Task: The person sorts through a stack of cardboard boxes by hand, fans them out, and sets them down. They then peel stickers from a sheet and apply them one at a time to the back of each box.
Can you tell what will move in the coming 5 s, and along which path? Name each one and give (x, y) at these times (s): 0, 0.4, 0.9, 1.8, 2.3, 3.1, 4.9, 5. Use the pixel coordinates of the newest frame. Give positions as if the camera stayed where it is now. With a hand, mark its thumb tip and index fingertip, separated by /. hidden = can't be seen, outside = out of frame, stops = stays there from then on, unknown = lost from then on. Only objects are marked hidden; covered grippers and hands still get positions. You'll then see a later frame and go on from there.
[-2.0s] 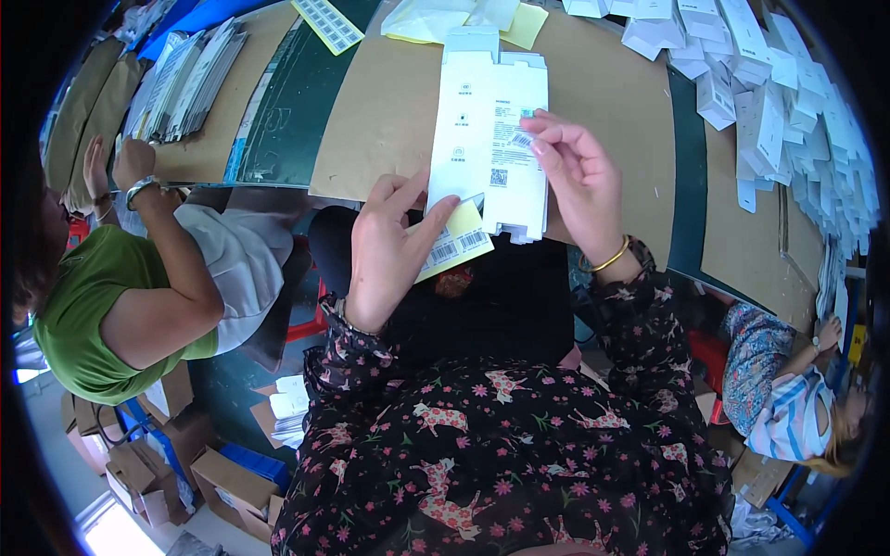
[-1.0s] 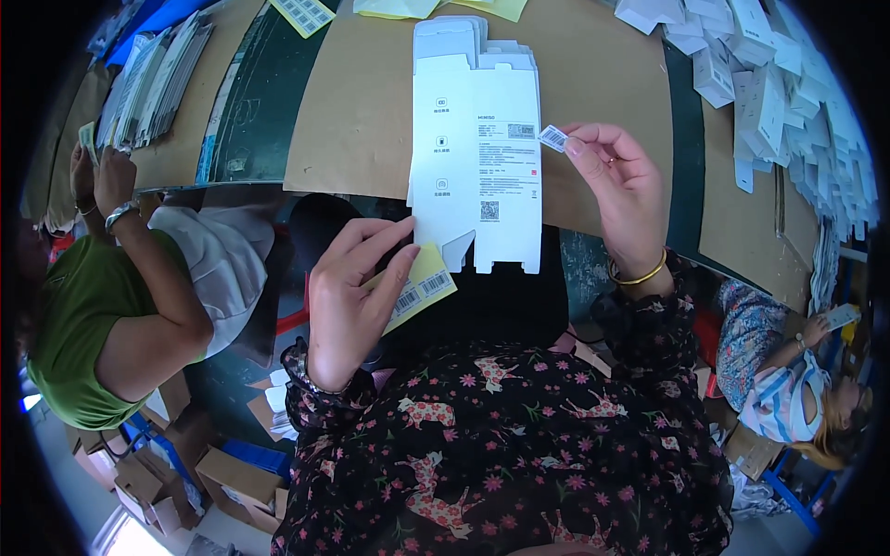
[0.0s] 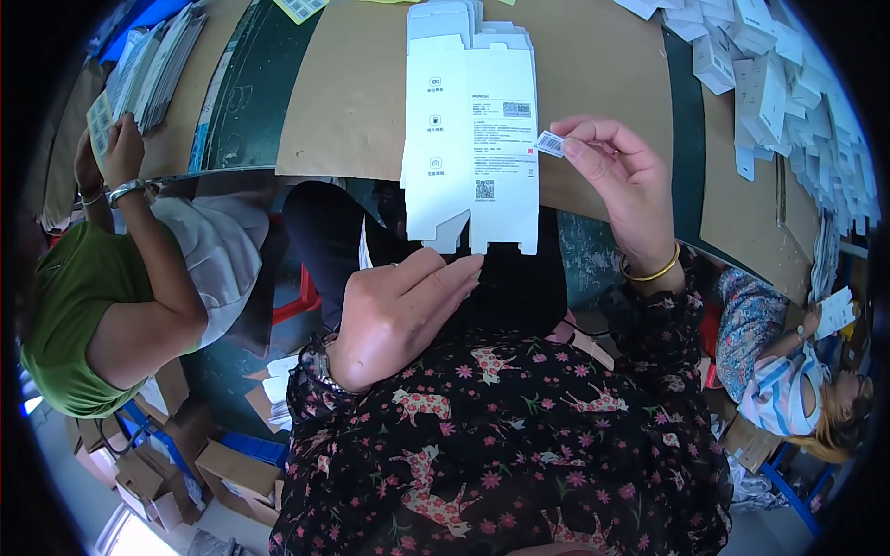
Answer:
yellow barcode sticker sheet: (366, 250) (362, 242) (369, 227) (454, 268) (460, 264) (456, 258) (377, 226) (377, 226)
flat white cardboard box: (470, 142) (472, 141) (475, 137) (472, 136) (475, 131) (464, 125) (459, 132) (459, 132)
white barcode sticker: (551, 143) (551, 149) (538, 160) (561, 98) (568, 93) (557, 92) (508, 182) (508, 182)
left hand: (464, 289)/(475, 260) (468, 272)/(479, 236) (475, 259)/(494, 229) (449, 237)/(426, 182) (457, 229)/(423, 174) (447, 225)/(416, 174) (480, 251)/(492, 224) unknown
right hand: (573, 148)/(565, 140) (571, 155)/(565, 147) (560, 159)/(561, 151) (535, 170)/(567, 113) (539, 160)/(576, 109) (539, 157)/(564, 104) (524, 175)/(532, 170) (523, 175)/(532, 170)

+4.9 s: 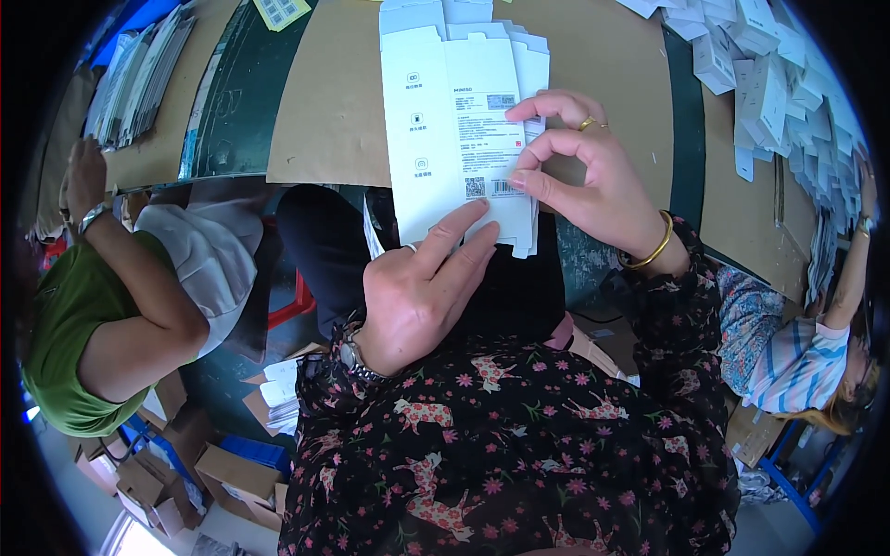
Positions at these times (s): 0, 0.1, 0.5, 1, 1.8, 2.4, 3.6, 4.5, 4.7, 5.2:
white barcode sticker: (505, 188) (505, 187) (505, 189) (504, 191) (503, 184) (503, 162) (501, 171) stops

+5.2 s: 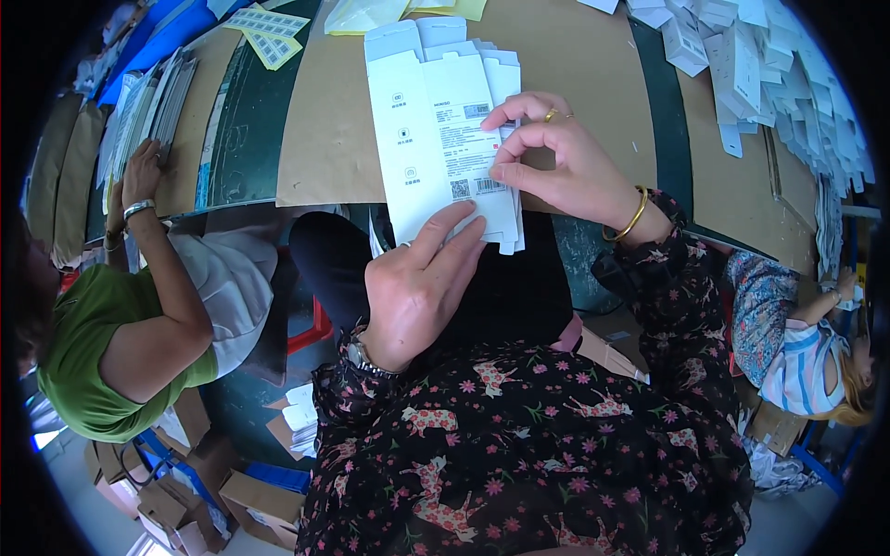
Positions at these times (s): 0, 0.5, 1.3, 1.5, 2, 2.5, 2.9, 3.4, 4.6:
yellow barcode sticker sheet: (374, 240) (375, 241) (376, 238) (373, 238) (375, 238) (457, 268) (439, 266) (438, 264) (435, 295)
flat white cardboard box: (439, 145) (440, 142) (438, 139) (438, 142) (440, 141) (440, 138) (455, 140) (472, 139) (618, 119)
white barcode sticker: (488, 185) (488, 185) (488, 184) (488, 186) (488, 183) (488, 179) (500, 183) (515, 182) (645, 168)
left hand: (473, 250)/(478, 225) (473, 250)/(478, 224) (472, 248)/(477, 226) (473, 248)/(476, 225) (474, 248)/(477, 225) (454, 233)/(439, 201) (431, 223)/(393, 179) (428, 226)/(399, 188) (455, 273)/(427, 199)
right hand: (500, 175)/(506, 171) (502, 173)/(505, 170) (502, 174)/(506, 173) (502, 176)/(507, 174) (491, 181)/(502, 156) (503, 164)/(510, 127) (503, 175)/(514, 152) (524, 165)/(526, 168) (489, 284)/(485, 262)

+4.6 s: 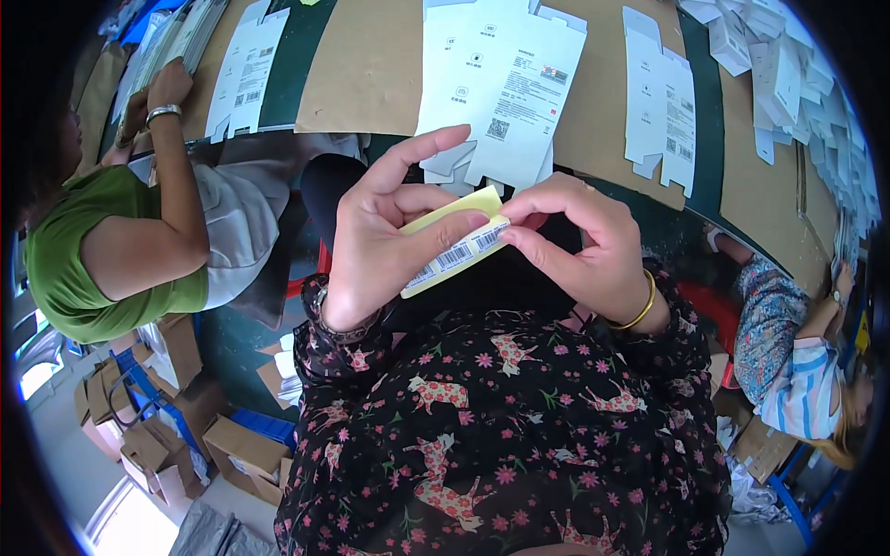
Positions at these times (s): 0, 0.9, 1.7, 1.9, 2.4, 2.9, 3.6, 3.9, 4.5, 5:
yellow barcode sticker sheet: (453, 242) (450, 217) (358, 197) (385, 186) stops
flat white cardboard box: (519, 92) (519, 92) (475, 101) (470, 97) (476, 98) stops
white barcode sticker: (488, 238) (481, 221) (520, 120) (520, 137) (526, 144) (524, 144) (525, 145) (525, 145) (525, 146) (528, 139)
left hand: (478, 221)/(458, 139) (452, 181)/(447, 144) (482, 231)/(487, 194) (499, 220)/(507, 182) (495, 215)/(505, 178) (496, 211)/(509, 170) stops
right hand: (512, 240)/(512, 214) (508, 223)/(510, 209) (546, 123)/(547, 115) (540, 134)/(543, 128) (539, 136)/(547, 133) stops

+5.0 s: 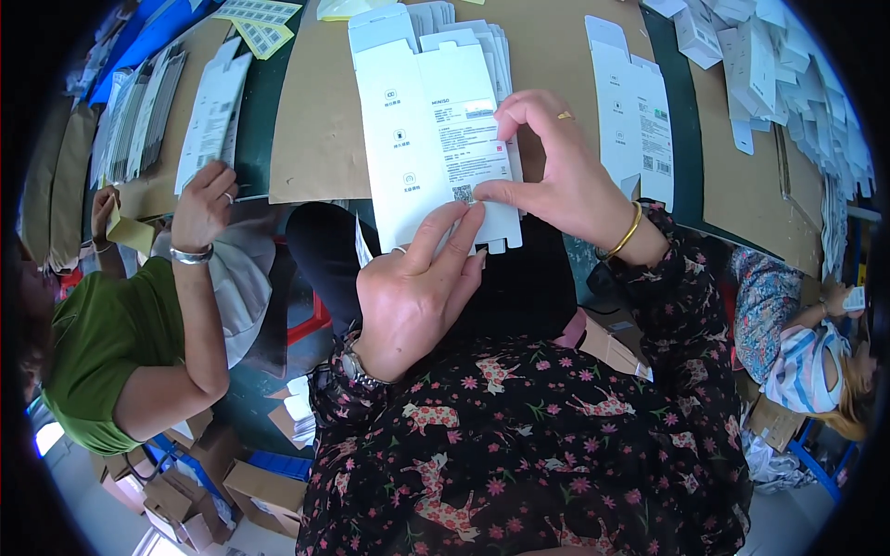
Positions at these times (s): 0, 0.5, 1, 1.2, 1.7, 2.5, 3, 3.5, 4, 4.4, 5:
yellow barcode sticker sheet: (363, 249) (448, 270) (446, 277) (422, 276) (426, 274) (409, 277) (431, 293) (438, 295) (351, 243) (488, 252) (492, 256)
flat white cardboard box: (439, 146) (439, 142) (472, 124) (610, 88) (638, 103) stops
flat white cardboard box: hidden hidden (394, 163) (394, 163) (438, 145) (436, 124) (436, 124) (436, 124) (440, 128) stops
white barcode sticker: (494, 186) (496, 179) (539, 157) (655, 144) (667, 150) stops
white barcode sticker: hidden hidden hidden hidden hidden (402, 272) (434, 264) (441, 285) (494, 145) (499, 168) (498, 174)
left hand: (472, 256)/(475, 213) (456, 255)/(432, 204) (444, 259)/(419, 209) (422, 258)/(397, 215) (432, 254)/(392, 201) (398, 237)/(389, 200) (428, 248)/(403, 190) (422, 228)/(406, 185) (483, 236)/(486, 202) (482, 240)/(483, 205) (482, 241)/(477, 201)
right hand: (490, 178)/(501, 144) (507, 171)/(511, 130) (550, 167)/(545, 151) (659, 158)/(661, 144) (504, 164)/(511, 115) (458, 276)/(452, 233) (456, 257)/(451, 242) (470, 273)/(470, 273) (520, 142)/(521, 133) (514, 159)/(511, 153) (513, 164)/(511, 161)

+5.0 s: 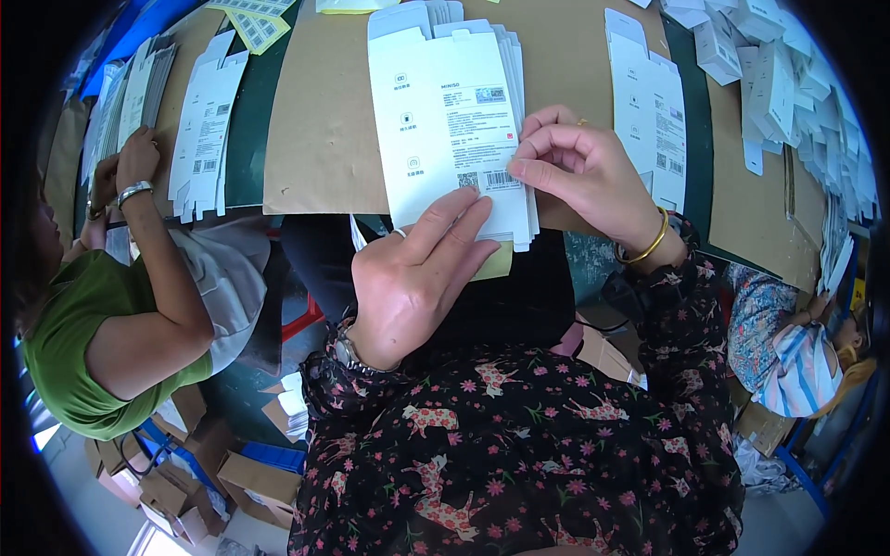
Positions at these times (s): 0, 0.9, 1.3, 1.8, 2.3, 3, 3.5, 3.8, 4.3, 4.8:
yellow barcode sticker sheet: (492, 261) (492, 265) (490, 260) (493, 262) (488, 254) (431, 257) (432, 267) (410, 266) (429, 277) (434, 279)
flat white cardboard box: (448, 135) (447, 133) (444, 130) (459, 117) (467, 113) (454, 119) (455, 118) (587, 97) (649, 110) (631, 138)
white barcode sticker: (501, 178) (496, 182) (492, 178) (486, 173) (480, 169) (489, 159) (489, 164) (615, 143) (663, 162) hidden
left hand: (482, 245)/(479, 206) (479, 251)/(484, 205) (476, 247)/(480, 201) (478, 239)/(476, 201) (467, 231)/(470, 194) (411, 218)/(385, 181) (407, 222)/(387, 189) (386, 228)/(377, 204) (419, 240)/(410, 216) (431, 232)/(421, 207)
right hand: (516, 169)/(514, 165) (513, 177)/(512, 171) (507, 175)/(511, 169) (480, 173)/(511, 155) (493, 159)/(508, 138) (513, 182)/(512, 153) (514, 204)/(515, 157) (626, 181)/(633, 146) (632, 191)/(640, 169) (501, 235)/(496, 208)

